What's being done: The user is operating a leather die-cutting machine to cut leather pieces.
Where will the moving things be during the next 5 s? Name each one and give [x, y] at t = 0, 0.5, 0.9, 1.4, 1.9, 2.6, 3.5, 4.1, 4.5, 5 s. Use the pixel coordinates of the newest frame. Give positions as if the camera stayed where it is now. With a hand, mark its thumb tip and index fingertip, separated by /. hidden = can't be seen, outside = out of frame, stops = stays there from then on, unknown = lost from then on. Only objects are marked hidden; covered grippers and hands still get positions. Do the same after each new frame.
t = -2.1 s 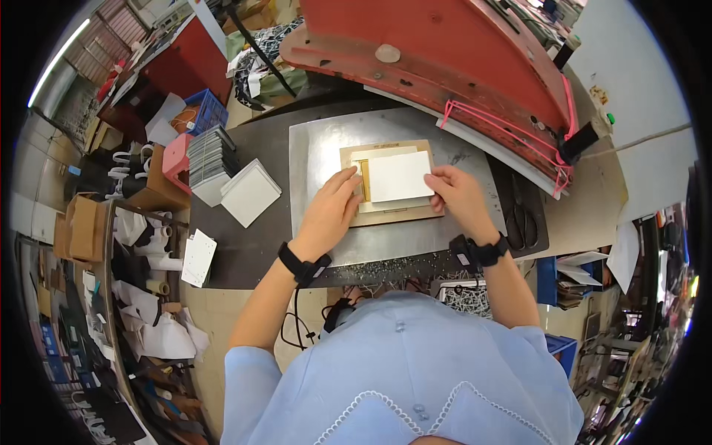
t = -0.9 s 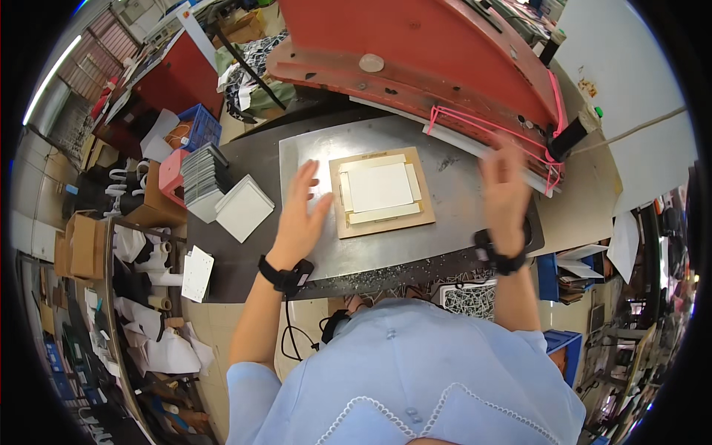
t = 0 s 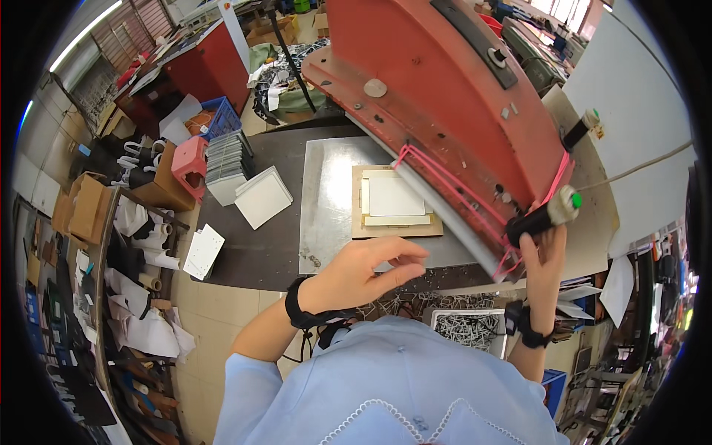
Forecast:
red swing-arm press head: [456, 117] [423, 146] [396, 150] [388, 155] [425, 148] [462, 115] [453, 90] stops
white leather sheet: [393, 197] hidden hidden hidden hidden [397, 197] [380, 201] [380, 236] [283, 211] [195, 258]
thin leather trim frame: hidden hidden hidden hidden hidden hidden hidden [402, 232] [422, 260] hidden
left hand: [414, 272]/[423, 257] [326, 295]/[368, 228] [232, 243]/[271, 223] [244, 259]/[283, 241] [393, 325]/[374, 221] [367, 226]/[371, 202] [369, 206]/[360, 173] [366, 238]/[372, 214] [263, 213]/[261, 197] [230, 219]/[212, 209]
right hand: [525, 237]/[545, 206] [592, 181]/[582, 155] [573, 193]/[548, 179] [559, 203]/[539, 204] [601, 171]/[577, 156] [576, 193]/[577, 175] [413, 207]/[408, 203] [438, 233]/[431, 221] [457, 243]/[453, 233] [517, 290]/[519, 276]

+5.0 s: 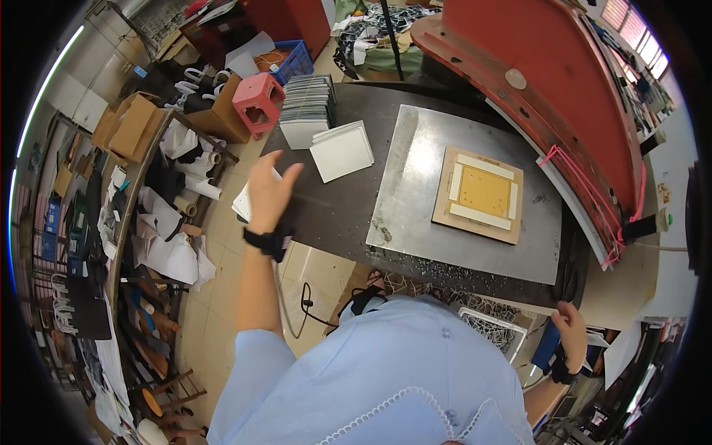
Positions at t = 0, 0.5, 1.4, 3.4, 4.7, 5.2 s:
red swing-arm press head: [562, 95] [562, 95] [562, 95] [562, 95] [559, 139] [558, 186]
white leather sheet: [342, 154] [339, 153] [459, 231] [488, 191] [501, 202] hidden
left hand: [298, 167]/[279, 152] [301, 151]/[294, 154] [424, 204]/[431, 204] [453, 202]/[463, 175] [515, 293]/[536, 269] [372, 217]/[429, 223]
right hand: [555, 319]/[560, 306] [489, 265]/[486, 254] [489, 240]/[481, 235] [499, 205]/[499, 196] [639, 277]/[650, 253] [655, 251]/[648, 214]

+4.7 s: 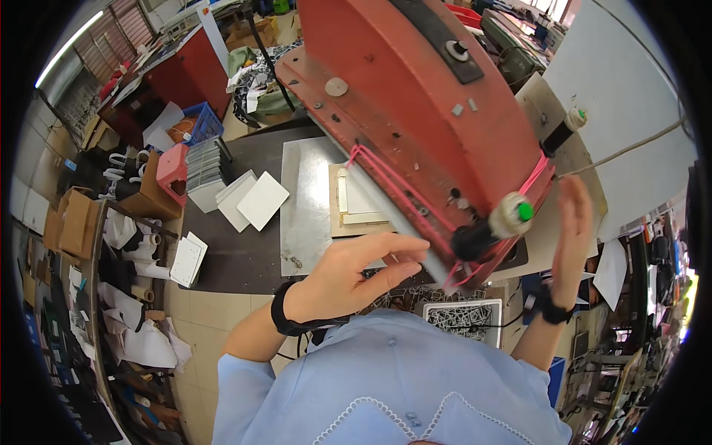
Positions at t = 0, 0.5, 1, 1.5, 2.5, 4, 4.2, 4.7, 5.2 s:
red swing-arm press head: [428, 117] [398, 159] [363, 169] [361, 160] [369, 162] [444, 106] [446, 99] [442, 95] [442, 95]
white leather sheet: [359, 197] [359, 197] [359, 197] [359, 197] [359, 197] [359, 197] [359, 197] [359, 197] [425, 169]
left hand: [409, 273]/[422, 244] [221, 245]/[282, 238] [206, 253]/[240, 248] [210, 317]/[222, 314] [285, 379]/[288, 383] [354, 223]/[355, 199] [356, 223]/[356, 199] [328, 251]/[325, 225] [339, 273]/[340, 257]
right hand: [567, 205]/[573, 178] [571, 172]/[550, 142] [529, 199]/[511, 194] [542, 200]/[513, 192] [564, 197]/[534, 170] [537, 181]/[543, 164] [547, 163]/[556, 152] [513, 198]/[536, 174] [431, 218]/[440, 188]

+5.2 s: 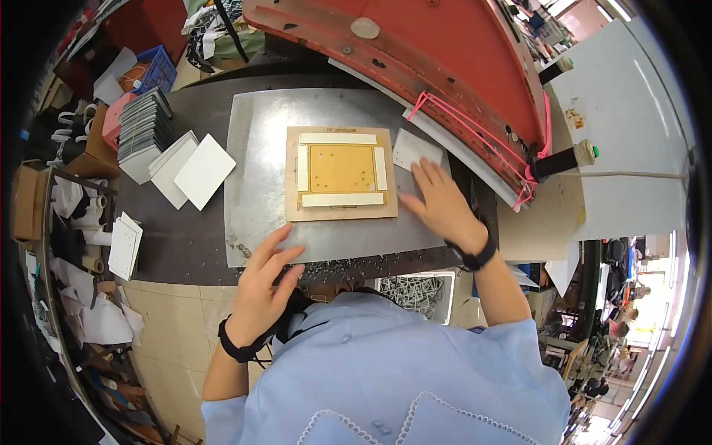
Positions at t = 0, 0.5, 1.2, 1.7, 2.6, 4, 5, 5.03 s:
white leather sheet: [416, 151] [415, 246] [123, 240] stops
left hand: [297, 270]/[299, 250] [351, 273]/[357, 257] [114, 252]/[98, 244] [180, 241]/[167, 220] [313, 258]/[325, 237] [387, 272]/[412, 241] [379, 283]/[403, 259] [380, 284]/[403, 261]
right hand: [406, 201]/[419, 166] [434, 272]/[430, 257] [474, 223]/[486, 203] [493, 206]/[493, 195] [492, 158]/[494, 140] [478, 272]/[490, 252] [501, 211]/[498, 199] [503, 201]/[501, 189]

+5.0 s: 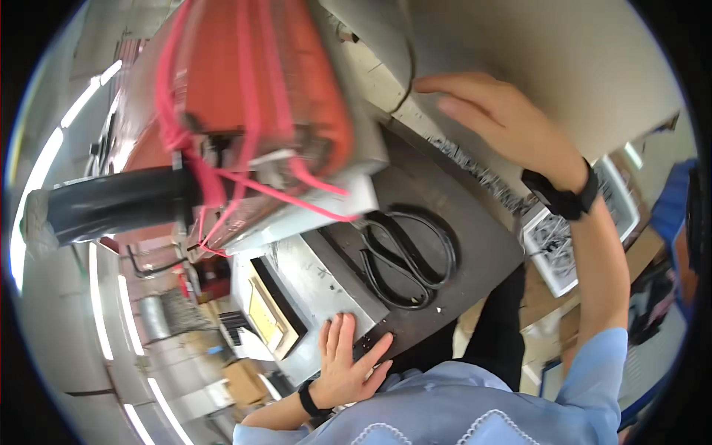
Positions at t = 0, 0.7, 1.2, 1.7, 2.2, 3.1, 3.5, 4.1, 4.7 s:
white leather sheet: [255, 344] [255, 344] [255, 344] [255, 344] [271, 330] [281, 371] [297, 358] [265, 318] [264, 319]
left hand: [386, 365]/[387, 339] [393, 367]/[404, 340] [396, 359]/[399, 334] [392, 367]/[385, 352] [271, 347]/[273, 351] [279, 381]/[278, 375] [289, 376]/[281, 362] [281, 336]/[268, 324] [286, 328]/[268, 313]
right hand: [451, 103]/[429, 85] [392, 86]/[373, 75] [500, 131]/[476, 108] [561, 284]/[558, 270] [322, 392]/[316, 384] [245, 377]/[254, 370] [308, 355]/[319, 348] [277, 298]/[287, 281] [285, 308]/[282, 294]

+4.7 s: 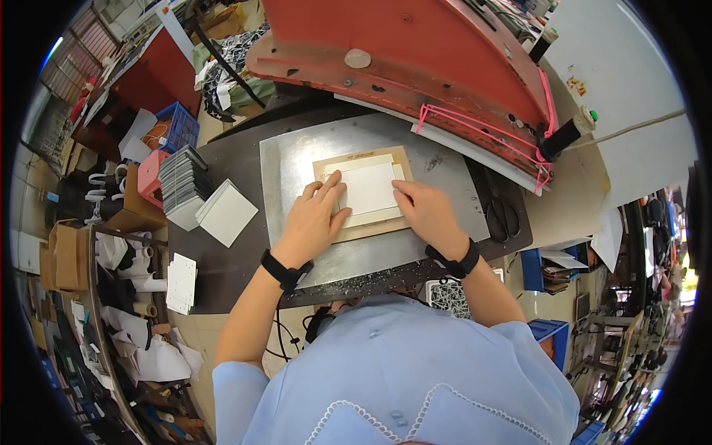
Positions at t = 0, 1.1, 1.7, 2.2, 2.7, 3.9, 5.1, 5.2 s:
red swing-arm press head: [417, 61] [428, 59] [430, 97] [407, 154] [385, 153] [407, 128] [432, 66] [432, 66]
left hand: [346, 213]/[342, 187] [278, 237]/[288, 231] [389, 303]/[398, 283] [280, 394]/[306, 262] [190, 306]/[219, 317] [333, 243]/[313, 185] [359, 209]/[358, 189] [359, 209]/[359, 188]
right hand: [399, 195]/[396, 184] [575, 125]/[583, 117] [543, 211]/[566, 176] [572, 149]/[563, 126] [543, 171]/[523, 166] [592, 127]/[592, 116] [435, 206]/[433, 186] [423, 208]/[421, 189]

